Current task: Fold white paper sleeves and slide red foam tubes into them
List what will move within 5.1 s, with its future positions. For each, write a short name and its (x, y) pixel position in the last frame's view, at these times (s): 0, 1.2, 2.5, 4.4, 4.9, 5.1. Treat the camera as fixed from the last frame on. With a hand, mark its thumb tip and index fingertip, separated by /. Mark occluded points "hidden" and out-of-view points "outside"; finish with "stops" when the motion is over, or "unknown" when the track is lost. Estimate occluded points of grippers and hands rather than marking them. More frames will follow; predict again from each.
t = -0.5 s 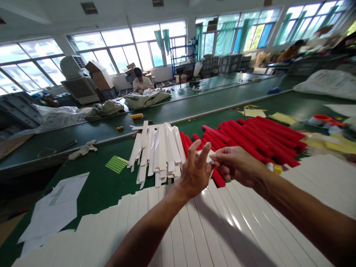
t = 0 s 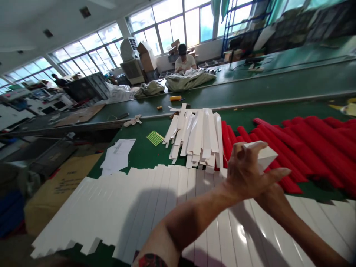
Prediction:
long white paper sleeve box: (257, 163) (127, 182) hidden hidden hidden hidden
long white paper sleeve box: (171, 130) (172, 127) (242, 164) (274, 165) (248, 159) (246, 164)
left hand: (286, 168)/(270, 143) (170, 134)/(168, 136) (278, 151)/(249, 133) (306, 182)/(280, 148) (276, 160)/(249, 133) (272, 155)/(251, 130)

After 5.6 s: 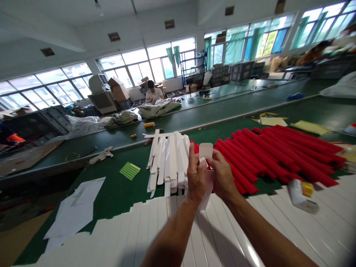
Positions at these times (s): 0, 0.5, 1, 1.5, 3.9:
long white paper sleeve box: (206, 180) (201, 184) (201, 188) (202, 188) (202, 183)
left hand: (202, 161)/(203, 148) (194, 168)/(197, 154) (197, 167)/(202, 157) (200, 171)/(204, 159) (200, 169)/(205, 159)
right hand: (207, 158)/(205, 153) (210, 164)/(200, 156) (192, 173)/(197, 156) (191, 174)/(197, 152) (288, 193)/(298, 203)

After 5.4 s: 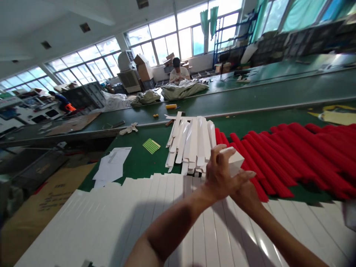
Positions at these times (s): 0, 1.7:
left hand: (248, 169)/(236, 149) (164, 137)/(172, 136)
right hand: (225, 176)/(228, 177) (219, 180)/(226, 176)

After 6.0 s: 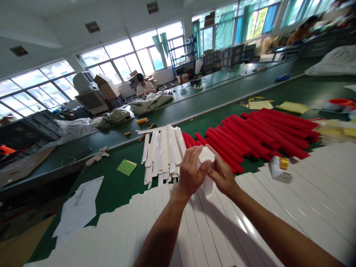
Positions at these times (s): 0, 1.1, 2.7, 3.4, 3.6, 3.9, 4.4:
long white paper sleeve box: (207, 171) (211, 174) (209, 173) (207, 165) (208, 166) (209, 168) (198, 165)
left hand: (209, 161)/(204, 147) (209, 164)/(219, 152) (211, 164)/(212, 150) (210, 163)/(203, 144) (211, 165)/(211, 149) (208, 171)/(210, 152) (208, 168)/(181, 153)
right hand: (205, 166)/(205, 147) (219, 168)/(217, 152) (250, 165)/(255, 169) (206, 156)/(216, 162) (211, 156)/(219, 162) (210, 161)/(216, 166) unknown

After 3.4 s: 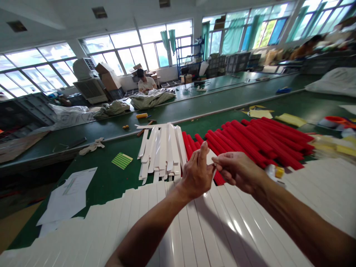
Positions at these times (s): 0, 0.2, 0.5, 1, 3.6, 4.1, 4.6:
long white paper sleeve box: (210, 166) (210, 167) (211, 169) (199, 165) (71, 254) hidden hidden
long white paper sleeve box: hidden hidden hidden (143, 163) (145, 154) (141, 159) (181, 185)
left hand: (213, 164)/(209, 144) (214, 166)/(217, 150) (210, 171)/(214, 153) (209, 169)/(184, 151) (146, 174)/(143, 170) (140, 173)/(139, 177) (169, 177)/(171, 197)

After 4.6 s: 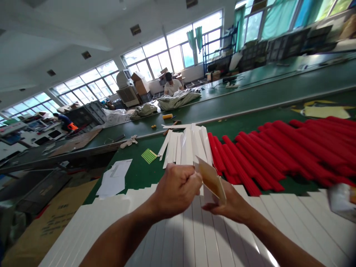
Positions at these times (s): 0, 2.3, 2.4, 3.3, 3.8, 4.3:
long white paper sleeve box: (210, 182) (246, 188) (243, 189) (238, 177) (234, 180) (236, 181)
left hand: (198, 172)/(200, 191) (268, 185)/(240, 164) (265, 186)/(235, 162) (231, 170)/(233, 167) (232, 172)/(231, 157) (236, 175)/(245, 166)

